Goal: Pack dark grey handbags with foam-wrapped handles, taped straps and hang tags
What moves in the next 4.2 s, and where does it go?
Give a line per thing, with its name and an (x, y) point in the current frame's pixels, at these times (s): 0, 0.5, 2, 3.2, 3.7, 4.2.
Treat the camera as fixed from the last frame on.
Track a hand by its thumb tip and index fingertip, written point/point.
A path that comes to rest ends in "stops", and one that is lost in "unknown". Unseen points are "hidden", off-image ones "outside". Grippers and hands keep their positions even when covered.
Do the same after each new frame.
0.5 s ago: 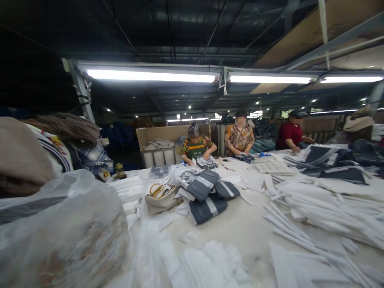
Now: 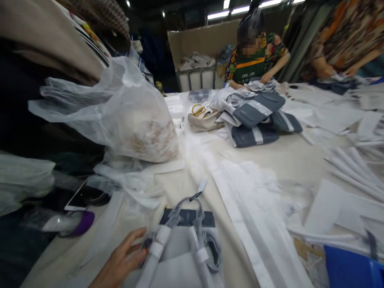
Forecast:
dark grey handbag with foam-wrapped straps: (183, 254) (177, 274) (178, 259) (179, 259) (178, 267) (177, 275)
left hand: (149, 245)/(148, 229) outside/(139, 250) (132, 269)/(141, 266) unknown

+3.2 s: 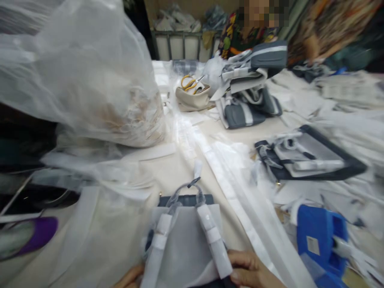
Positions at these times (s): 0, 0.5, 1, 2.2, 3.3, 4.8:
dark grey handbag with foam-wrapped straps: (187, 250) (187, 257) (186, 265) (196, 256) (197, 258) (197, 244)

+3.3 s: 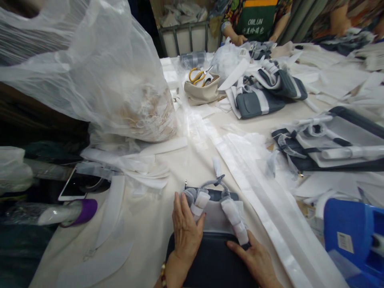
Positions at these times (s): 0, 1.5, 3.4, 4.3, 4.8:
dark grey handbag with foam-wrapped straps: (211, 242) (211, 230) (207, 220) (207, 218) (210, 220)
left hand: (199, 213)/(181, 196) (192, 212)/(184, 197) (213, 196)/(216, 192) (215, 198)/(219, 196) (214, 194)/(217, 194)

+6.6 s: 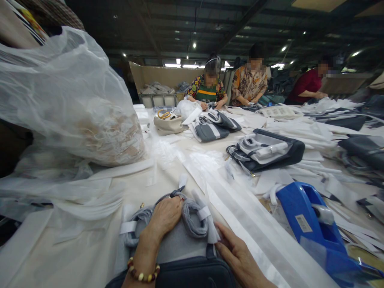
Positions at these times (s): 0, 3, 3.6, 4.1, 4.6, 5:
dark grey handbag with foam-wrapped straps: (173, 254) (168, 269) (179, 243) (177, 248) stops
left hand: (179, 200)/(181, 208) (192, 207)/(189, 204) (190, 214)/(191, 199) (191, 235)/(191, 216) (171, 218)/(180, 208) (174, 212)/(182, 209)
right hand: (216, 242)/(210, 222) (180, 246)/(171, 236) (186, 202)/(187, 203) (184, 200)/(183, 202) (182, 204)/(181, 209) (185, 204)/(183, 207)

